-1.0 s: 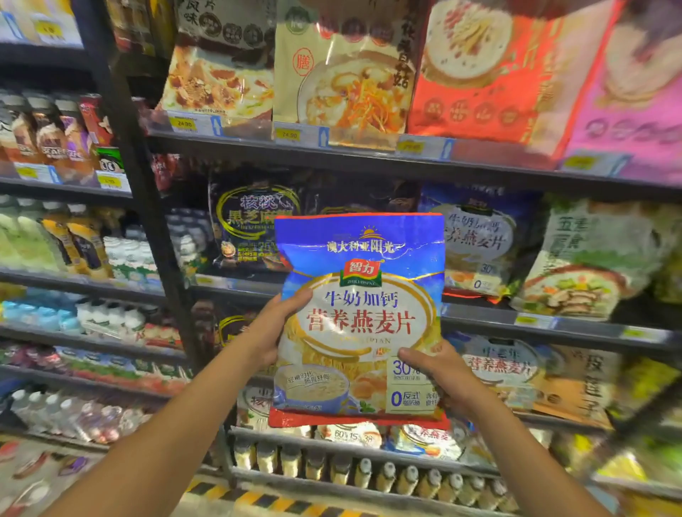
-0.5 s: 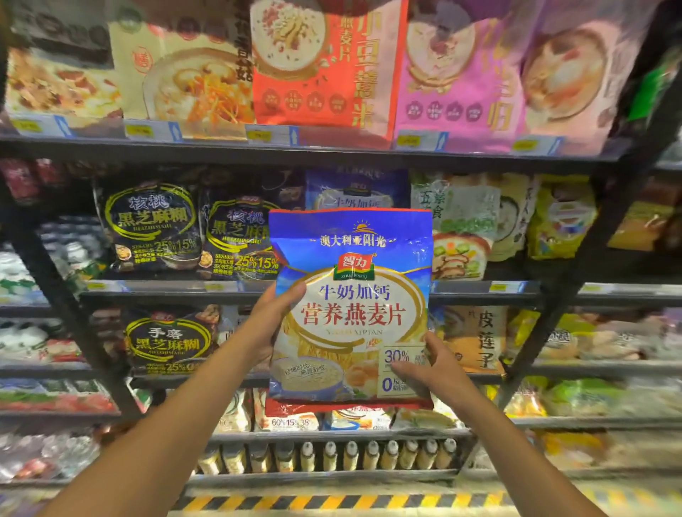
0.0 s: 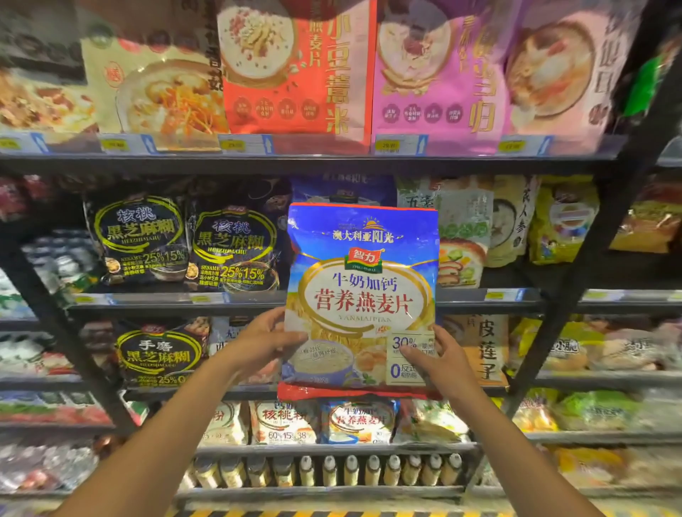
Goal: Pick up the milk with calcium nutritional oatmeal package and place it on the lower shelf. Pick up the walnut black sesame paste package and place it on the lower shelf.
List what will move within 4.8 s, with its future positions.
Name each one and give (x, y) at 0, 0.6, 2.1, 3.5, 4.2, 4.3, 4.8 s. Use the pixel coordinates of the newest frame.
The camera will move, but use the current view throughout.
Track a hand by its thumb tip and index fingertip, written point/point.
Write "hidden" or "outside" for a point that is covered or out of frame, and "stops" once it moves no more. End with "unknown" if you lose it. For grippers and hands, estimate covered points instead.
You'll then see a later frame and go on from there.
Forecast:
blue milk calcium oatmeal package: (361, 301) (340, 250) (346, 243) (362, 244) stops
black walnut sesame paste package: (237, 239) (237, 239) (237, 239) (229, 239) (235, 241) (233, 240) (223, 234)
left hand: (308, 336)/(306, 315) (295, 262)/(296, 250) (303, 282)/(287, 257) (202, 279)/(175, 251) (203, 264)/(188, 266) (201, 256)/(185, 260) (182, 239)/(176, 237)
right hand: (393, 341)/(409, 321) (369, 261)/(390, 247) (382, 281)/(400, 267) (242, 286)/(274, 261) (259, 276)/(275, 264) (259, 271)/(275, 260) (257, 250)/(268, 249)

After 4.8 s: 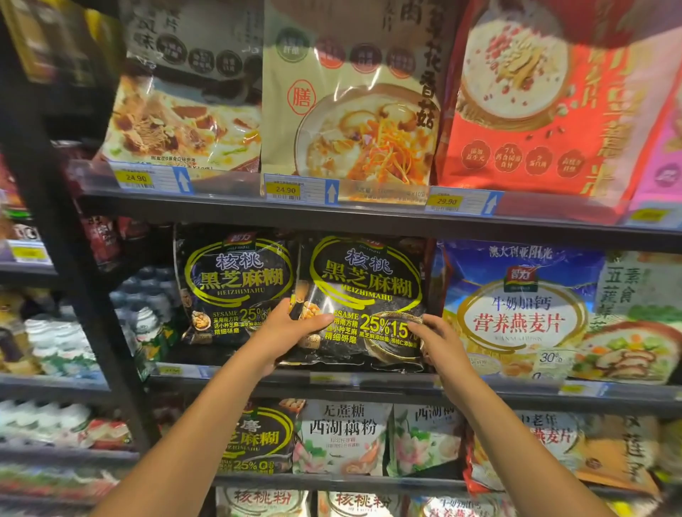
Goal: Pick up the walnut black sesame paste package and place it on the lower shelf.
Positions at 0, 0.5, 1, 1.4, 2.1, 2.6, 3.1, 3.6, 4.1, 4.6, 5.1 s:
black walnut sesame paste package: (362, 298) (377, 365) (407, 467) outside (264, 434) (228, 308) (233, 293) (235, 294) (234, 293) (229, 295) (225, 295)
left hand: (331, 311)/(296, 295) (330, 404)/(312, 379) (346, 469)/(333, 446) outside/(315, 516) (201, 428)/(203, 418) (179, 280)/(183, 281) (186, 273)/(176, 271) (205, 345)/(160, 303) (207, 337)/(182, 306) (205, 341)/(158, 299) (216, 362)/(173, 311)
right hand: (409, 323)/(414, 319) (418, 395)/(414, 381) outside/(455, 477) outside (312, 509)/(327, 465) (263, 351)/(283, 329) (258, 343)/(279, 319) (252, 356)/(279, 327) (246, 344)/(274, 325) (241, 351)/(277, 323) (278, 357)/(309, 327)

